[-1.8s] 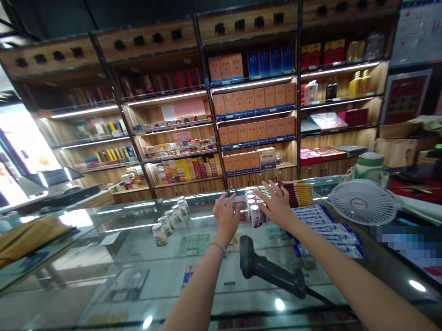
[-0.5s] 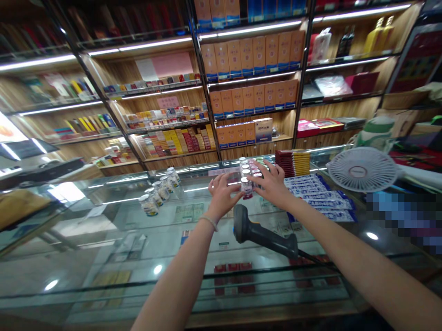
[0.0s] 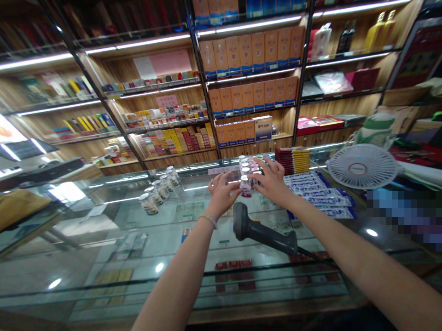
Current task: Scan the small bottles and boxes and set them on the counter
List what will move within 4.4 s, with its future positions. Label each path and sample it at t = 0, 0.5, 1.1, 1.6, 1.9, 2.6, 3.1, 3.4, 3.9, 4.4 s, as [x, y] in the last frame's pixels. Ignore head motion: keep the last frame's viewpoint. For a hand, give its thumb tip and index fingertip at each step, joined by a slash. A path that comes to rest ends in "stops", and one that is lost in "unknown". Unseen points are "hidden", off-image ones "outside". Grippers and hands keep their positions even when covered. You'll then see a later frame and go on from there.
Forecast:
small white and magenta bottle: [246, 186] [245, 187] [244, 180] [244, 179] [239, 177] [241, 181] [240, 180] [239, 180] stops
left hand: [240, 190]/[240, 186] [242, 194]/[241, 190] [243, 186]/[240, 185] [248, 189]/[242, 186] [239, 183]/[236, 183] [239, 185]/[236, 185] [241, 189]/[234, 172] stops
right hand: [254, 185]/[248, 177] [253, 186]/[247, 177] [250, 193]/[246, 168] [245, 189]/[249, 165] [246, 190]/[249, 166] [255, 179]/[252, 173] [255, 178]/[253, 169] [254, 179]/[251, 170] [250, 194]/[248, 177] [250, 237]/[252, 218]

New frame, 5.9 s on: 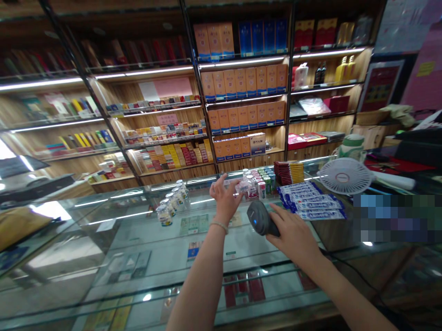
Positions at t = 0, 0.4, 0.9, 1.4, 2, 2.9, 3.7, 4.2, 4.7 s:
small white and magenta bottle: [244, 187] [244, 186] [243, 187] [243, 186] [242, 182] [248, 184] [249, 185] [243, 183] [218, 188]
black handheld barcode scanner: [268, 224] [266, 224] [264, 228] [272, 234] stops
left hand: [242, 193]/[238, 183] [242, 193]/[238, 183] [242, 192]/[238, 183] [243, 192]/[238, 182] [242, 191]/[236, 181] [247, 191]/[246, 187] [249, 193]/[244, 188] [242, 189]/[242, 186] [214, 195]/[215, 192]
right hand: [272, 230]/[268, 219] [267, 228]/[267, 220] [256, 238]/[261, 219] [259, 203]/[258, 199] [254, 178]/[250, 173] [250, 176]/[247, 174] [247, 178]/[252, 178] [249, 183]/[246, 178] [221, 188]/[221, 183]

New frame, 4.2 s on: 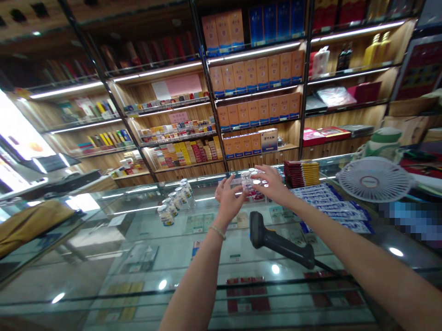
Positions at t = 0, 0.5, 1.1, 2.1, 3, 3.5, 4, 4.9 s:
small white and magenta bottle: [247, 185] [221, 189] [194, 211] [198, 212] [197, 197] [196, 192] [196, 190] [195, 187]
left hand: [246, 191]/[246, 188] [215, 197]/[216, 194] [187, 220]/[188, 216] [187, 221]/[189, 206] [185, 199]/[191, 192] [187, 194]/[192, 187] [186, 194]/[192, 184] [179, 196]/[178, 182]
right hand: [253, 185]/[251, 179] [222, 190]/[222, 184] [198, 213]/[195, 208] [204, 219]/[196, 205] [203, 201]/[195, 190] [201, 194]/[196, 184] [201, 192]/[195, 183] [194, 195]/[194, 180]

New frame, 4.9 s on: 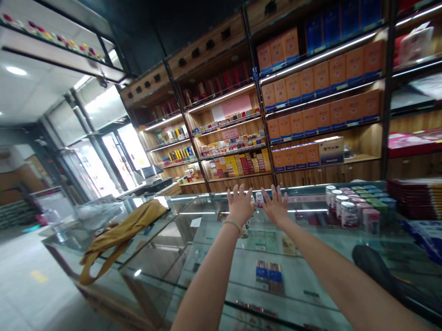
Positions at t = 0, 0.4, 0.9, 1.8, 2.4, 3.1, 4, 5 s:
left hand: [255, 204]/[252, 189] [261, 200]/[259, 187] [290, 195]/[286, 188] [336, 191]/[333, 187] [345, 207]/[343, 193] [347, 214]/[340, 202] [349, 221]/[347, 221] [350, 213]/[348, 212]
right hand: [263, 204]/[263, 189] [273, 197]/[271, 181] [308, 199]/[300, 186] [375, 192]/[363, 184] [371, 205]/[361, 194] [368, 206]/[360, 195] [370, 212]/[363, 198] [370, 216]/[363, 197]

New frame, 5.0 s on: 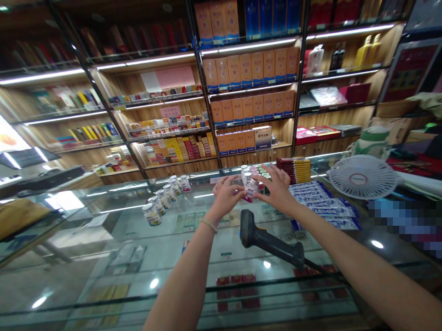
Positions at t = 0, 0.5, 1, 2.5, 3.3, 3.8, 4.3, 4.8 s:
black handheld barcode scanner: [268, 243] [268, 243] [268, 243] [268, 243] [268, 243] [261, 237] [264, 220] [265, 220]
left hand: [244, 192]/[245, 192] [252, 202]/[247, 184] [245, 197]/[244, 186] [240, 193]/[237, 182] stops
right hand: [255, 193]/[253, 178] [255, 188]/[260, 175] [259, 190]/[257, 175] [258, 188]/[257, 180] [248, 248]/[257, 219] [257, 242]/[260, 230] [261, 236]/[262, 217] [266, 237]/[263, 220]

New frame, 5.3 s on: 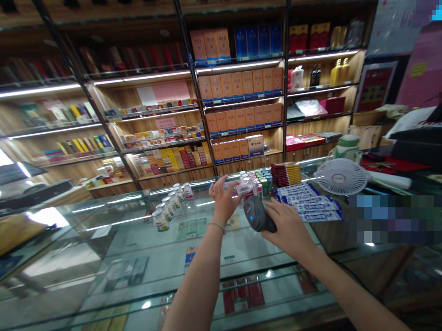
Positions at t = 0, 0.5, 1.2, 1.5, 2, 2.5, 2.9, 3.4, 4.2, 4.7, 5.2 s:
small white and magenta bottle: [244, 188] [244, 189] [243, 189] [243, 188] [241, 186] [250, 186] [252, 186] [254, 186] [253, 183] [253, 183] [226, 184]
black handheld barcode scanner: [264, 219] [262, 226] [262, 232] [268, 236] stops
left hand: [242, 192]/[237, 184] [242, 193]/[237, 185] [241, 194]/[237, 185] [241, 193]/[236, 185] [240, 193]/[235, 184] [248, 190]/[246, 190] [248, 190]/[249, 194] [251, 191]/[250, 190] [253, 193]/[250, 189] [250, 193]/[251, 189] [223, 193]/[223, 192]
right hand: [266, 227]/[264, 219] [261, 232]/[262, 222] [254, 243]/[257, 223] [256, 222]/[256, 212] [256, 188]/[251, 178] [257, 188]/[255, 173] [259, 188]/[256, 173] [257, 189]/[257, 182] [259, 184]/[258, 183] [258, 183]/[259, 184] [230, 184]/[233, 183]

